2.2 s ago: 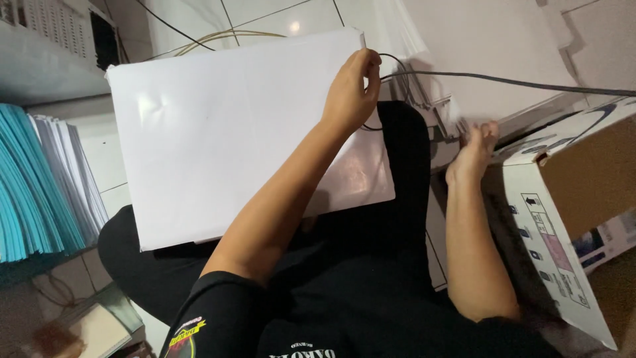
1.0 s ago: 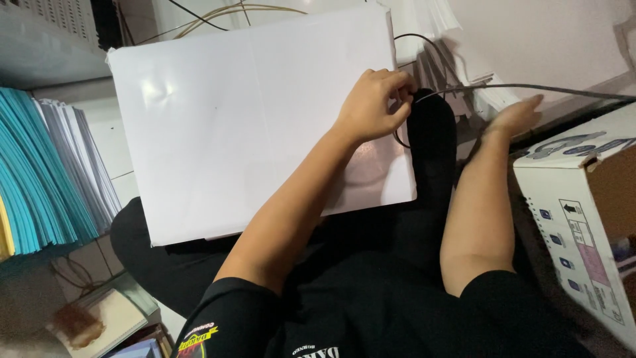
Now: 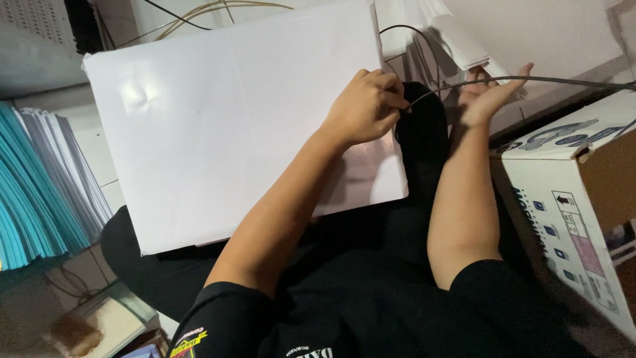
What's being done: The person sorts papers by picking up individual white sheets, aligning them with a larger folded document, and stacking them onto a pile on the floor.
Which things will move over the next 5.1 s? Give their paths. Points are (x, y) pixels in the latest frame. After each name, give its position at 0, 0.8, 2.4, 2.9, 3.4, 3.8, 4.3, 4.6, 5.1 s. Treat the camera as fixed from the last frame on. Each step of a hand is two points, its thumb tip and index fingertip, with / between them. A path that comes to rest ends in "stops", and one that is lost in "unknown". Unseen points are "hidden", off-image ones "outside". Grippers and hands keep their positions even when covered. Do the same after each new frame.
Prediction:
stack of white die-cut folder sheets: (532, 35) (530, 25) outside (177, 123) (213, 152) (231, 147) (229, 148) (211, 160) (219, 148)
white folder sheet with printed cover: hidden hidden hidden (162, 120) (208, 148) (226, 140) (224, 142) (212, 152) (221, 141)
right hand: (534, 73)/(504, 68) (519, 44)/(502, 25) outside (518, 77)/(504, 44) (411, 188)/(404, 199) (386, 156)/(394, 143) (379, 125)/(388, 97) (383, 124)/(394, 95) (360, 134)/(382, 93)

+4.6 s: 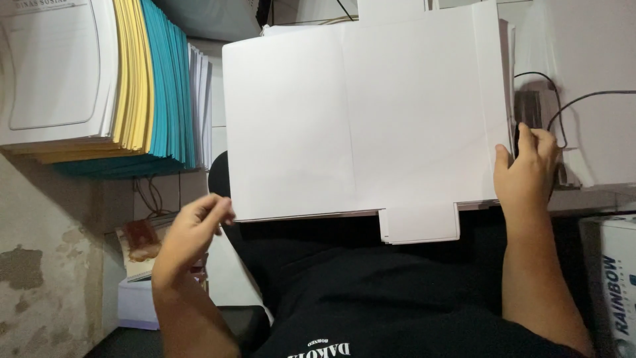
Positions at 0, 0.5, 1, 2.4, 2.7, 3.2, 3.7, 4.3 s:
left hand: (230, 205)/(233, 217) (234, 131)/(223, 131) (363, 191)/(370, 167) (372, 190)/(383, 176) (370, 187)/(382, 170) (363, 188)/(380, 169) (353, 184)/(376, 161) (393, 207)/(390, 166)
right hand: (501, 148)/(523, 125) (477, 149)/(513, 120) (414, 209)/(414, 181) (385, 187)/(388, 155) (381, 183)/(393, 148) (376, 188)/(382, 152) (377, 194)/(383, 155) (404, 204)/(415, 162)

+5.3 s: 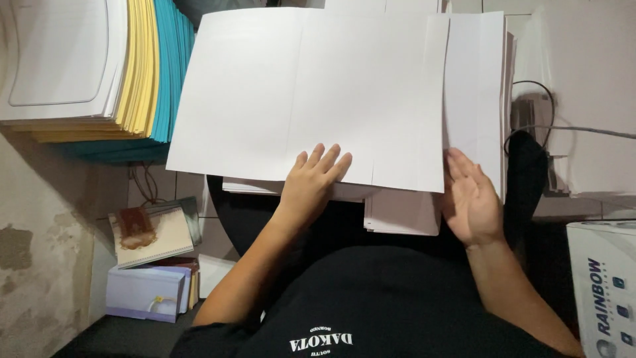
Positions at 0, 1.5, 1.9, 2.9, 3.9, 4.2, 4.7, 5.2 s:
white folder sheet with printed cover: (313, 97) (304, 104) (302, 102) (303, 105) (301, 102) (302, 102) (303, 104) (315, 99)
left hand: (331, 176)/(351, 157) (370, 196)/(392, 174) (371, 196)/(394, 171) (366, 196)/(390, 168) (364, 194)/(391, 168) (369, 195)/(391, 167) (363, 197)/(391, 167) (329, 193)/(356, 182)
right hand: (476, 171)/(463, 148) (393, 113)/(407, 82) (393, 117)/(403, 87) (397, 59)/(412, 30) (396, 95)/(406, 62) (392, 143)/(396, 109) (398, 63)/(414, 31) (452, 100)/(455, 76)

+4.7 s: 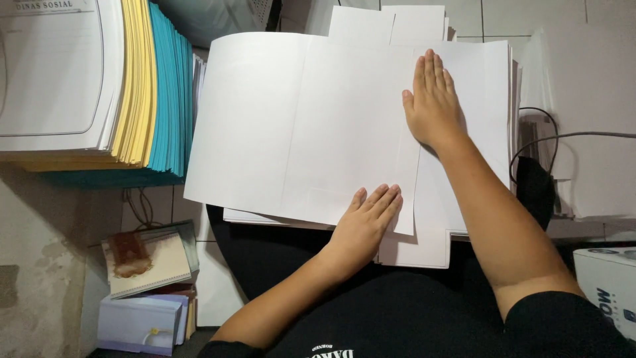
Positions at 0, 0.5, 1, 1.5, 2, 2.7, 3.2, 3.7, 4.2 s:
white folder sheet with printed cover: (308, 129) (329, 140) (390, 159) (369, 141) stops
left hand: (371, 224)/(400, 196) (342, 235)/(373, 228) (287, 187)/(284, 170) (299, 122)/(277, 98) (359, 116)/(341, 85) (352, 115)/(335, 83) (350, 110)/(340, 84) (311, 105)/(282, 88) (329, 109)/(317, 84)
right hand: (407, 89)/(422, 57) (464, 131)/(466, 106) (506, 138)/(518, 127) (438, 132)/(459, 113) (404, 133)/(421, 109) (421, 121)/(442, 92) (361, 116)/(365, 84) (423, 107)/(444, 78) (401, 101)/(417, 71)

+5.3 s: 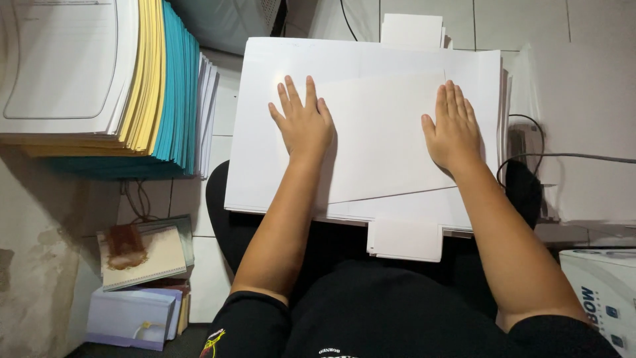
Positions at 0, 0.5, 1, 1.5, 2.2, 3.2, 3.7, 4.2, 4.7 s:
left hand: (321, 101)/(311, 81) (346, 110)/(346, 86) (297, 158)/(277, 135) (356, 103)/(351, 78) (358, 172)/(346, 143) (318, 95)/(308, 72) (319, 93)/(308, 72) (323, 94)/(309, 68) (328, 152)/(315, 122)
right hand: (423, 115)/(442, 90) (369, 109)/(378, 79) (428, 171)/(449, 141) (359, 116)/(366, 84) (389, 176)/(405, 145) (426, 102)/(446, 78) (339, 139)/(352, 106) (397, 89)/(429, 66) (421, 123)/(446, 97)

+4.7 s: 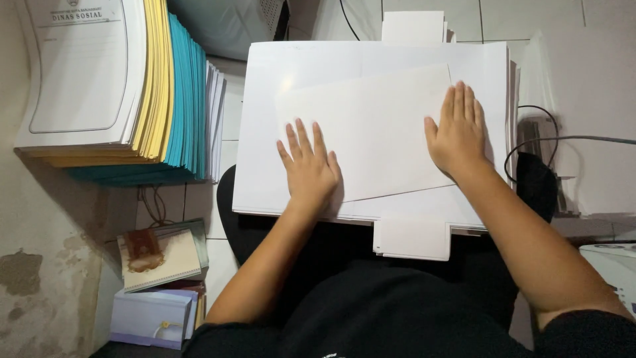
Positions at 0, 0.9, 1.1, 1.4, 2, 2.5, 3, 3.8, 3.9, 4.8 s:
white folder sheet with printed cover: (373, 136) (376, 139) (381, 139) (372, 144) (323, 150) (239, 97) (188, 90) (80, 100) (77, 101) (100, 86)
left hand: (331, 153)/(318, 124) (336, 99)/(330, 75) (318, 105)/(315, 98) (325, 141)/(309, 115) (247, 212)/(266, 194) (183, 193)/(207, 188) (214, 178)/(214, 186) (93, 133)/(90, 146) (86, 129)/(85, 147) (286, 171)/(238, 159)
right hand: (425, 120)/(450, 93) (395, 89)/(415, 55) (426, 103)/(450, 74) (437, 169)/(456, 145) (453, 131)/(434, 121) (319, 123)/(312, 101) (267, 134)/(259, 113) (272, 165)/(266, 156) (273, 165)/(266, 156) (532, 165)/(595, 142)

